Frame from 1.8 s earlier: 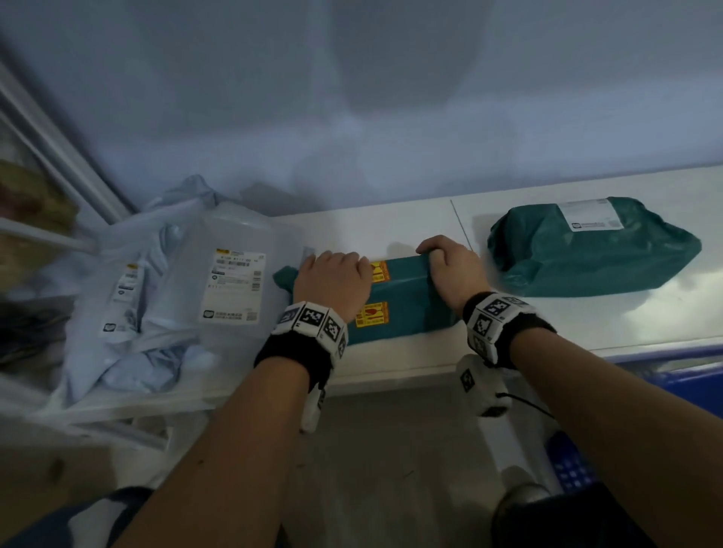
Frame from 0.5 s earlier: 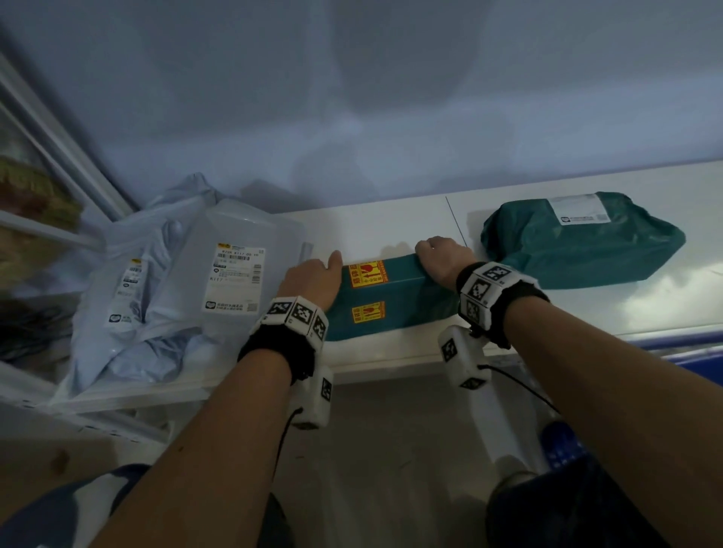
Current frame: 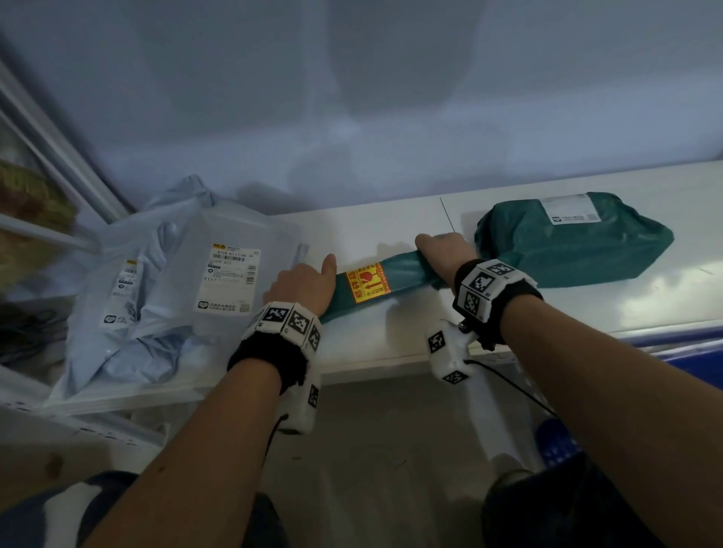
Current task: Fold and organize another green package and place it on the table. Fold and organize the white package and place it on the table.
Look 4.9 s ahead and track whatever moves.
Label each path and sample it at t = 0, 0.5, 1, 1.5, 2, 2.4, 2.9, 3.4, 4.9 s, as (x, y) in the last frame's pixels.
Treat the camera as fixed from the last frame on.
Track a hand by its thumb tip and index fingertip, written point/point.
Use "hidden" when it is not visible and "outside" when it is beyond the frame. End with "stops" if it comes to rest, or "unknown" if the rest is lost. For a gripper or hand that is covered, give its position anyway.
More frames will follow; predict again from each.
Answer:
green box-shaped package with yellow stickers: (376, 281) (378, 294) (373, 281) (387, 262) (402, 247) (500, 181) (586, 192) (563, 211) (558, 208)
white package with handwritten numbers: (223, 277) (223, 277) (223, 277) (223, 277) (223, 277) (223, 277) (223, 277) (223, 277) (251, 281)
left hand: (331, 256)/(308, 284) (341, 287)/(321, 277) (337, 269)/(318, 247) (350, 246)/(352, 256) (352, 240)/(356, 248) (446, 174)/(435, 177) (532, 181)/(529, 193) (513, 195)/(487, 224) (168, 242)/(176, 267)
right hand: (417, 240)/(421, 259) (409, 271)/(430, 258) (403, 237)/(424, 256) (430, 219)/(432, 247) (442, 209)/(442, 228) (550, 147)/(559, 151) (632, 173)/(622, 192) (615, 183)/(630, 186) (274, 258)/(300, 257)

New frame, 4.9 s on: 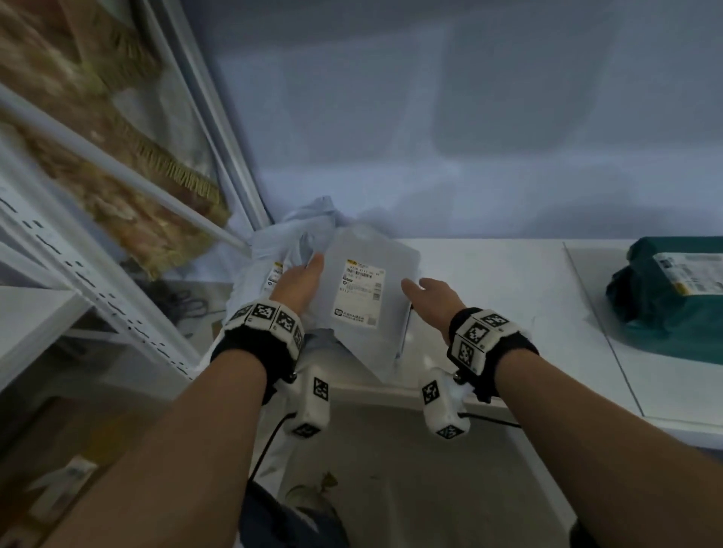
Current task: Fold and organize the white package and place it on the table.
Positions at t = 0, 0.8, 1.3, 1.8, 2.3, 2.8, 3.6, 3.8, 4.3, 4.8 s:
white package with handwritten numbers: (364, 296) (414, 303) (478, 323) (484, 334) (482, 338) (472, 328) (485, 326) (482, 332) (479, 331) (477, 340)
left hand: (323, 254)/(318, 275) (392, 284)/(383, 299) (469, 302)/(454, 315) (489, 314)/(471, 299) (522, 358)/(494, 306) (485, 376)/(521, 326) (486, 324)/(483, 291) (478, 317)/(466, 303) (467, 330)/(458, 304) (481, 315)/(481, 290)
right hand: (404, 280)/(422, 283) (448, 295)/(451, 305) (531, 313)/(527, 316) (531, 312)/(542, 308) (519, 331)/(555, 308) (534, 324)/(558, 317) (487, 318)/(486, 296) (483, 315)/(484, 309) (524, 331)/(542, 308) (485, 317)/(483, 292)

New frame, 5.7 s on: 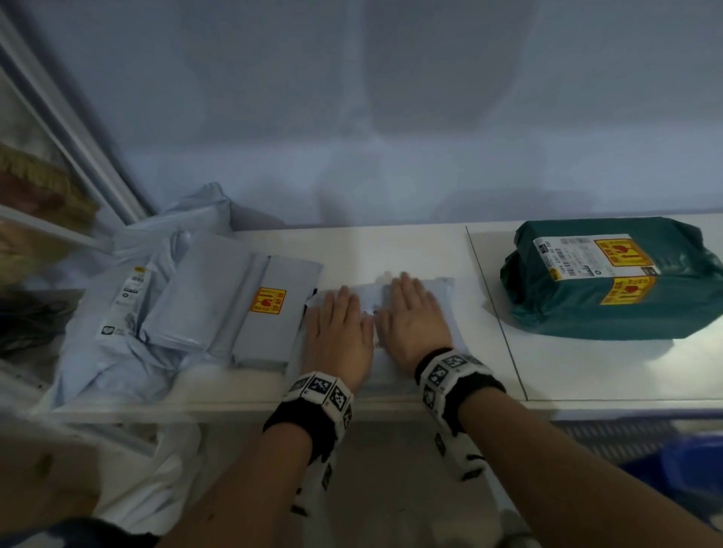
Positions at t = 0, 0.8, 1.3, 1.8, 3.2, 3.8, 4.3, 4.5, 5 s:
white package with handwritten numbers: (378, 333) (385, 335) (377, 327) (373, 316) (377, 302) (363, 309) (378, 311) (377, 312) (389, 311)
left hand: (366, 314)/(353, 288) (360, 327)/(328, 299) (352, 312)/(320, 285) (309, 257)/(299, 271) (440, 261)/(428, 257) (338, 261)/(335, 260) (331, 271)/(331, 251) (331, 256)/(327, 237) (300, 274)/(340, 275)
right hand: (384, 304)/(397, 278) (430, 315)/(442, 303) (426, 262)/(437, 276) (440, 230)/(434, 248) (452, 255)/(442, 255) (397, 231)/(414, 210) (416, 253)/(424, 266) (432, 235)/(431, 218) (463, 265)/(435, 271)

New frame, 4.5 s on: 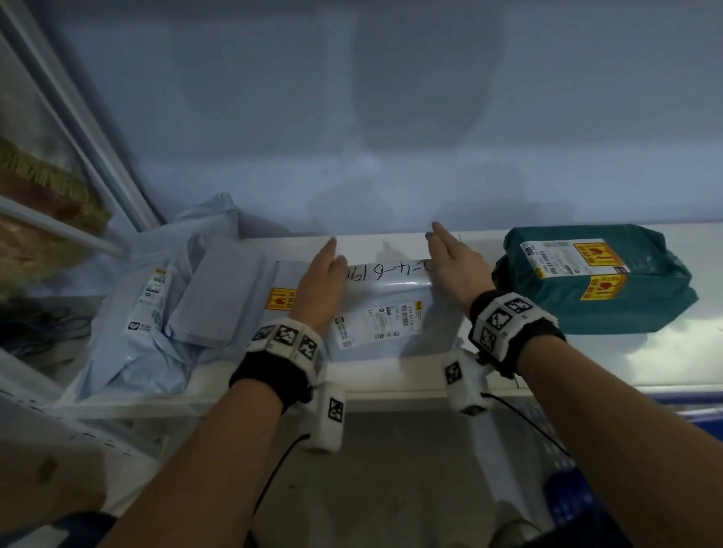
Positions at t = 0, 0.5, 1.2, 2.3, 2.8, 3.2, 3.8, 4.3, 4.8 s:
left hand: (342, 256)/(337, 240) (311, 274)/(348, 275) (324, 301)/(338, 300) (327, 281)/(322, 282) (336, 268)/(328, 260) (330, 262)/(324, 259) (337, 266)/(340, 251) (402, 250)/(400, 255) (321, 255)/(335, 249)
right hand: (431, 238)/(429, 224) (458, 265)/(433, 272) (440, 291)/(430, 301) (435, 275)/(430, 263) (432, 306)/(434, 271) (410, 254)/(440, 238) (380, 250)/(386, 258) (418, 252)/(419, 260) (437, 241)/(425, 241)

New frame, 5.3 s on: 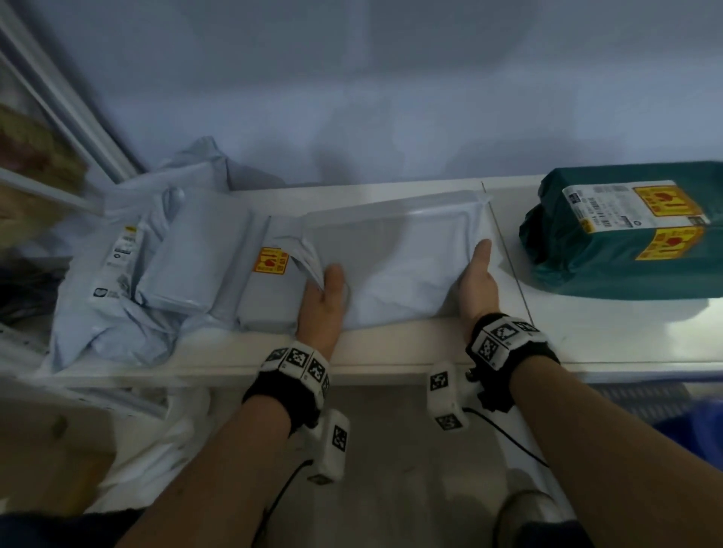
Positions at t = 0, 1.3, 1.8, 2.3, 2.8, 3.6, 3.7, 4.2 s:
white package with handwritten numbers: (393, 260) (402, 300) stops
left hand: (334, 265)/(335, 258) (350, 322)/(339, 291) (352, 316)/(336, 285) (452, 286)/(452, 262) (365, 288)/(357, 259) (399, 280)/(391, 247) (431, 278)/(434, 243) (365, 277)/(346, 251)
right hand: (483, 242)/(462, 264) (376, 282)/(381, 253) (402, 294)/(409, 261) (405, 321)/(416, 262) (406, 289)/(412, 260) (413, 273)/(429, 244) (417, 284)/(427, 244) (423, 268)/(433, 243)

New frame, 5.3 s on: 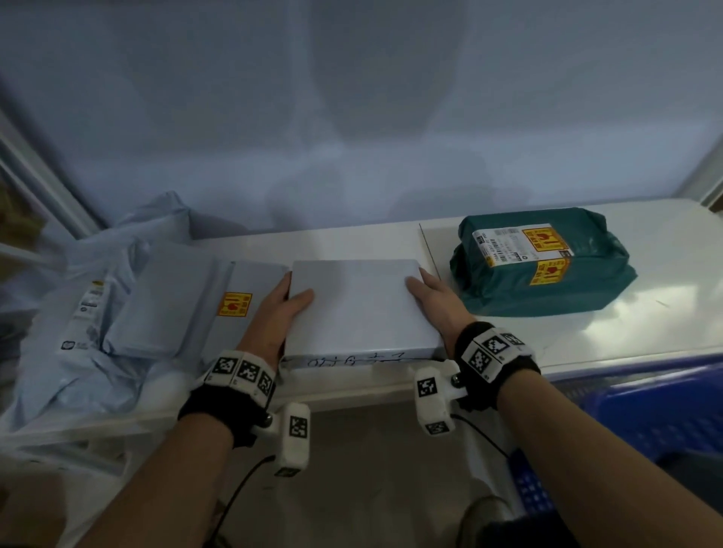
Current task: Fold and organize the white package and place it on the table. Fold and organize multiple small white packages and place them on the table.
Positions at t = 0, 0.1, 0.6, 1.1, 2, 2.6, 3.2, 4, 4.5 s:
white package with handwritten numbers: (359, 311) (362, 316) (383, 273) (474, 231) (506, 251) (548, 237) stops
small white packages with yellow sticker: (195, 305) (195, 305) (195, 305) (195, 305) (195, 305) (195, 305) (202, 305) (308, 313) (311, 319)
left hand: (314, 291)/(315, 270) (318, 295)/(316, 276) (340, 248)/(345, 232) (459, 187)/(461, 171) (508, 203)/(471, 200) (362, 200)/(344, 197) (221, 287)/(234, 294) (325, 292)/(332, 303) (279, 271)/(278, 278)
right hand: (407, 280)/(402, 269) (409, 282)/(405, 272) (437, 247)/(430, 233) (562, 185)/(549, 184) (584, 203)/(591, 205) (431, 198)/(445, 201) (288, 285)/(303, 292) (348, 293)/(360, 299) (359, 303)/(372, 304)

